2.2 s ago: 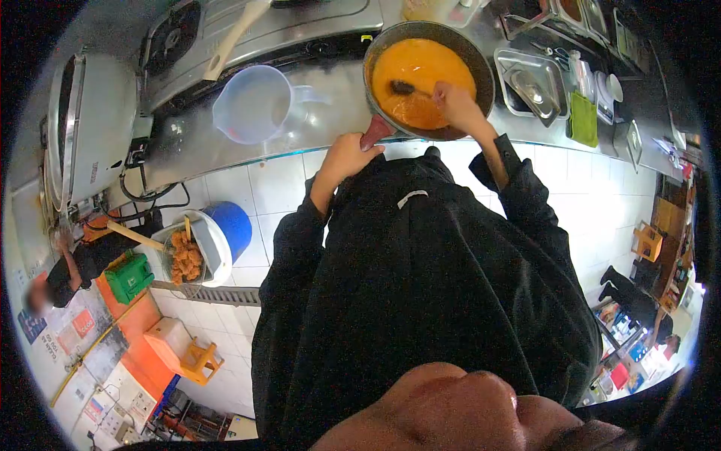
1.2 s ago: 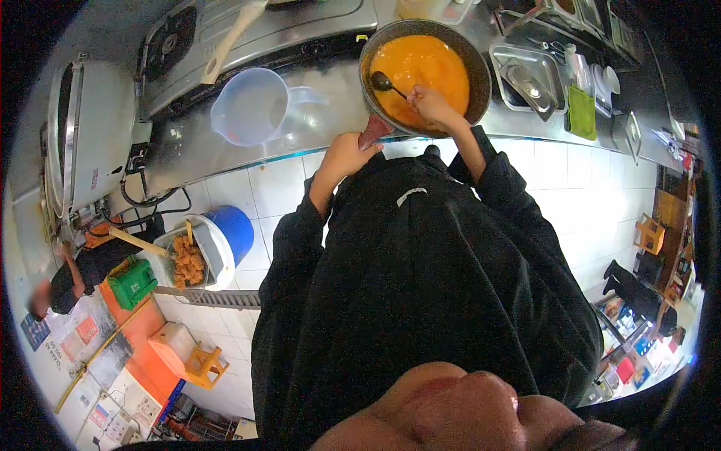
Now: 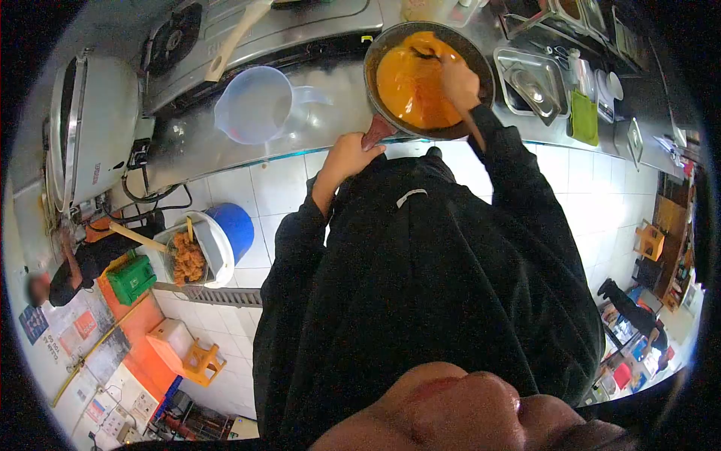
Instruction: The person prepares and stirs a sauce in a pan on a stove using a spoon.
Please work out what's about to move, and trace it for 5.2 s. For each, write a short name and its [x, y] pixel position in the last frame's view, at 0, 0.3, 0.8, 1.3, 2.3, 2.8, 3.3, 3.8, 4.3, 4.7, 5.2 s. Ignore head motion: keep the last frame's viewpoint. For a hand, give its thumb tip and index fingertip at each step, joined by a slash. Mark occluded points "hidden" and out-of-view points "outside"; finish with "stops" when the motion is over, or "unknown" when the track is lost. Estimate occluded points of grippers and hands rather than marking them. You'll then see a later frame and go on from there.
metal spoon: [436, 59] [475, 91] [430, 89] [402, 107] [406, 91] [440, 93] [427, 115] [418, 72] [439, 89] [401, 101] [408, 98]
right hand: [446, 66]/[449, 63] [480, 95]/[482, 92] [436, 94]/[436, 89] [413, 112]/[414, 110] [417, 94]/[415, 91] [452, 97]/[454, 95] [436, 119]/[437, 116] [431, 83]/[427, 74] [451, 98]/[448, 91] [407, 106]/[407, 102] [417, 99]/[415, 105]

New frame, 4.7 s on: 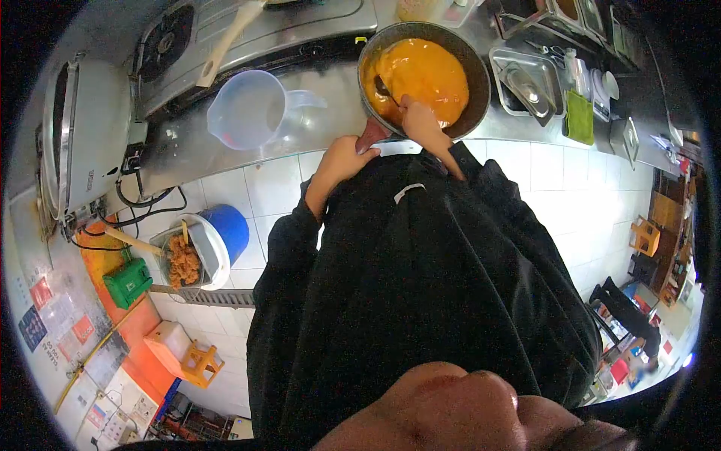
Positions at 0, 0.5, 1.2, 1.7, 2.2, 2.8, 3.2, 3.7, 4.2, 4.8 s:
metal spoon: [395, 103] [402, 100] [385, 94] [393, 94] [398, 102] [451, 67] [436, 104] [423, 58] [446, 124] [439, 64]
right hand: [402, 108]/[402, 104] [412, 100]/[410, 107] [388, 102]/[388, 100] [401, 104]/[403, 102] [403, 113]/[404, 106] [455, 77]/[456, 71] [444, 115]/[446, 118] [435, 72]/[431, 62] [458, 130]/[452, 124] [456, 69]/[452, 61]

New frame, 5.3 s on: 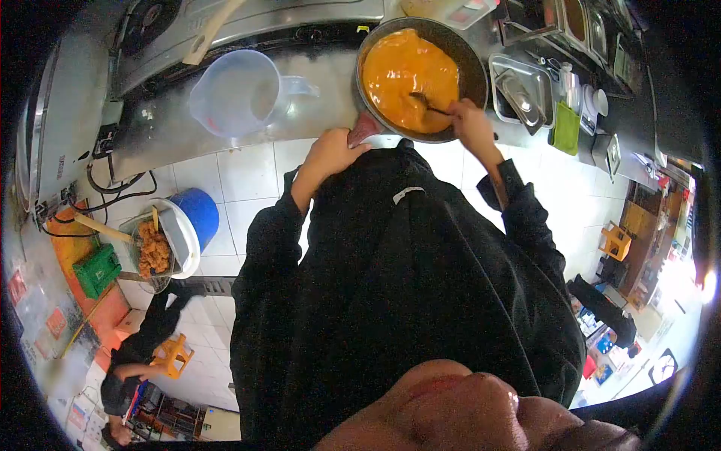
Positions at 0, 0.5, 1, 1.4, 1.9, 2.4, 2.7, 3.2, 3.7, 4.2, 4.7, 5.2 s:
metal spoon: [436, 110] [404, 116] [443, 72] [406, 101] [402, 111] [463, 83] [442, 119] [394, 97] [431, 55] [430, 97] [407, 115] [463, 124]
right hand: [454, 117]/[455, 113] [420, 127]/[423, 121] [452, 81]/[455, 76] [422, 112]/[418, 102] [418, 122]/[417, 115] [471, 95]/[474, 94] [455, 128]/[454, 123] [404, 107]/[402, 104] [436, 71]/[436, 58] [439, 114]/[438, 109] [422, 125]/[415, 117] [470, 130]/[471, 126]

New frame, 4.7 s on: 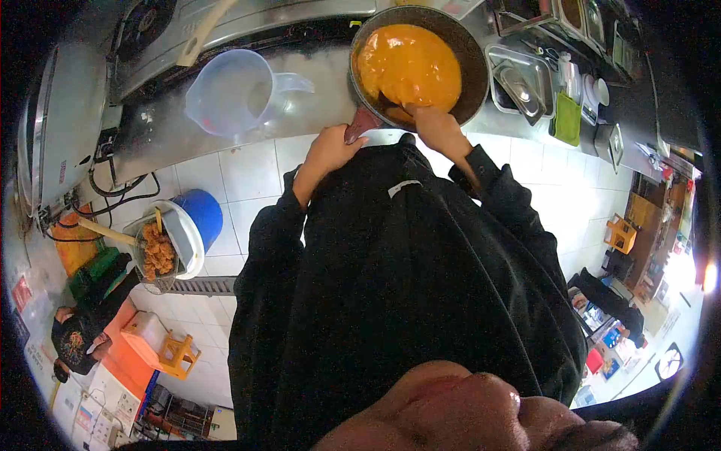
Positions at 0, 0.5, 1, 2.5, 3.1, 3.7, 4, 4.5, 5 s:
metal spoon: [403, 108] [460, 115] [428, 76] [392, 65] [382, 68] [405, 100] [398, 62] [460, 75] [407, 99]
right hand: [419, 118]/[411, 109] [467, 121]/[468, 116] [436, 94]/[435, 78] [398, 71]/[398, 69] [391, 78]/[392, 77] [411, 112]/[405, 101] [403, 75]/[402, 63] [462, 87]/[462, 80] [411, 108]/[411, 108]

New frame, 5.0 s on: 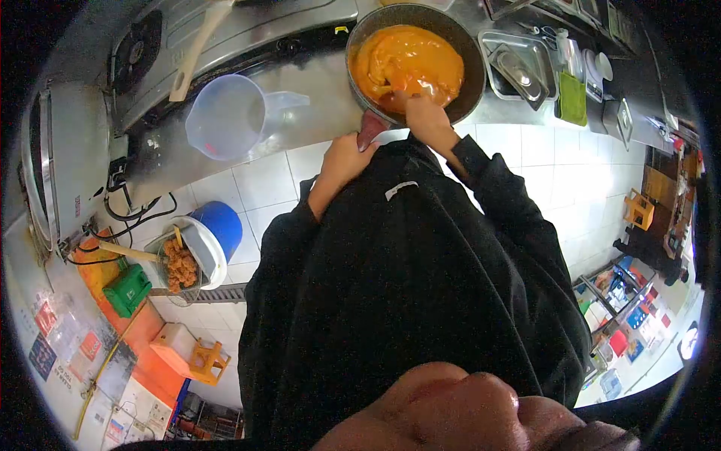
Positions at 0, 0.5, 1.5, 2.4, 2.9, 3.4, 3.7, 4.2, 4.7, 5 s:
metal spoon: [403, 99] [433, 115] [445, 54] [421, 87] [439, 64] [417, 62] [457, 71] [419, 59] [422, 74] [439, 92]
right hand: [409, 108]/[409, 108] [448, 117]/[433, 109] [449, 66]/[449, 60] [428, 97]/[429, 93] [444, 77]/[442, 66] [424, 73]/[422, 63] [459, 83]/[461, 77] [424, 73]/[422, 61] [430, 86]/[429, 75] [445, 104]/[443, 98]

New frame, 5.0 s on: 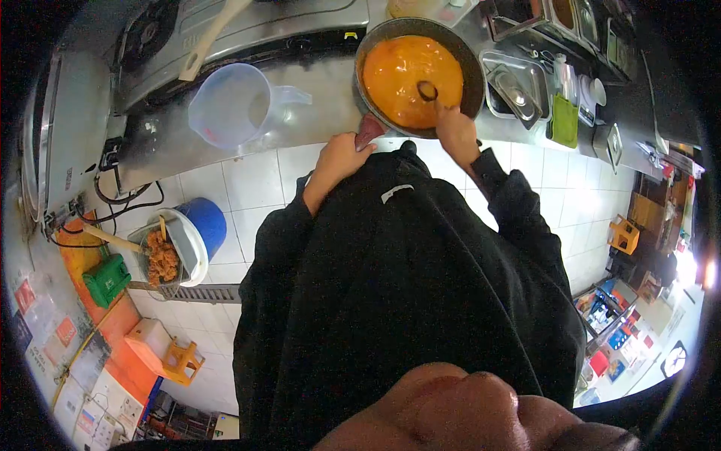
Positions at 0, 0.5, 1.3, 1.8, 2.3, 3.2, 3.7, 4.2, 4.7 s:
dark frying pan with red handle: [419, 78] [420, 79] [422, 77] [418, 99] [391, 183] [197, 278] [125, 216] [97, 75] [109, 34]
metal spoon: [437, 104] [399, 68] [472, 128] [476, 143] [467, 199] [238, 270] [155, 200] [129, 33] outside
left hand: [372, 148]/[359, 139] [374, 148]/[360, 141] [383, 150]/[376, 147] [376, 190]/[375, 182] [379, 281]/[376, 273] [251, 338]/[248, 331] [168, 288]/[167, 280] [117, 144]/[118, 144] [122, 83]/[116, 93]
right hand: [442, 116]/[441, 110] [401, 79]/[401, 70] [483, 144]/[480, 137] [485, 160]/[483, 148] [481, 210]/[478, 204] [258, 262]/[247, 264] [174, 193]/[161, 192] [152, 22]/[145, 15] outside

